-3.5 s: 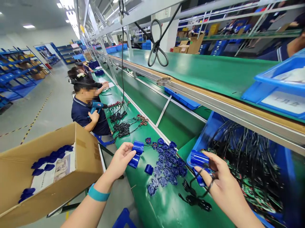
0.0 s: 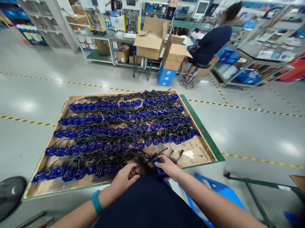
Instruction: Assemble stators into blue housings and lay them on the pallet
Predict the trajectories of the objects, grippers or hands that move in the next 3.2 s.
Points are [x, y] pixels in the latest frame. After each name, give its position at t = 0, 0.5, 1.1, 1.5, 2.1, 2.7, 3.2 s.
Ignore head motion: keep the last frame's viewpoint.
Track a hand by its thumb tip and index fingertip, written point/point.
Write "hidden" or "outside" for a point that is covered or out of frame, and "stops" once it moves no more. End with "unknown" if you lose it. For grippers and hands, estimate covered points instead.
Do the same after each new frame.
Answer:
pair of blue housings with black cables: [160, 167] [145, 165] [144, 163] [141, 170] [140, 168] [143, 167] [140, 167]
left hand: [137, 177]/[136, 166] [151, 175]/[145, 157] [148, 160]/[145, 155] [143, 171]/[143, 164] [143, 170]/[143, 166] [141, 169]/[144, 162] [138, 170]/[141, 162]
right hand: [155, 164]/[156, 160] [146, 163]/[146, 163] [150, 175]/[145, 176] unknown

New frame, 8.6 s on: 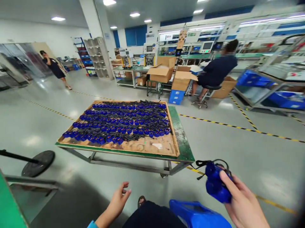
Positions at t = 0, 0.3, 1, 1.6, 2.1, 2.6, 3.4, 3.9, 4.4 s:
pair of blue housings with black cables: [217, 182] [153, 146] [131, 140] [127, 140] [129, 143] [129, 141] [129, 141] hidden hidden
left hand: [131, 189]/[130, 184] [138, 171]/[135, 160] [130, 151]/[131, 143] [126, 152]/[126, 145] [127, 153]/[127, 145] [118, 144]/[112, 136] unknown
right hand: [221, 174]/[215, 168] [152, 140]/[156, 140] [135, 142]/[134, 142] [148, 144]/[149, 142] [150, 141]/[150, 141] [151, 143]/[149, 141] [144, 212]/[143, 213] outside unknown

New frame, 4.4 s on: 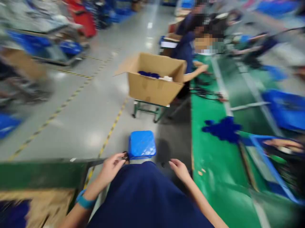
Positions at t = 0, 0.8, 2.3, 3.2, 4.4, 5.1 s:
bundle of stators with black cables: [208, 95] [208, 95] [208, 95] [208, 95] [269, 65] [272, 89]
single blue housing: [209, 123] [209, 123] hidden [288, 122] hidden hidden
left hand: [131, 160]/[133, 156] [215, 138]/[208, 136] [177, 99]/[175, 101] [202, 102]/[194, 105] [222, 94]/[221, 89] [221, 101]/[232, 97]

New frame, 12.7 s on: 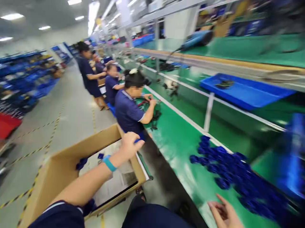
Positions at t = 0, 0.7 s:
empty blue housing: [101, 156] [93, 159]
left hand: [142, 141]/[139, 139] [87, 196]/[82, 189]
right hand: [211, 205]/[214, 196] [100, 164]/[102, 155]

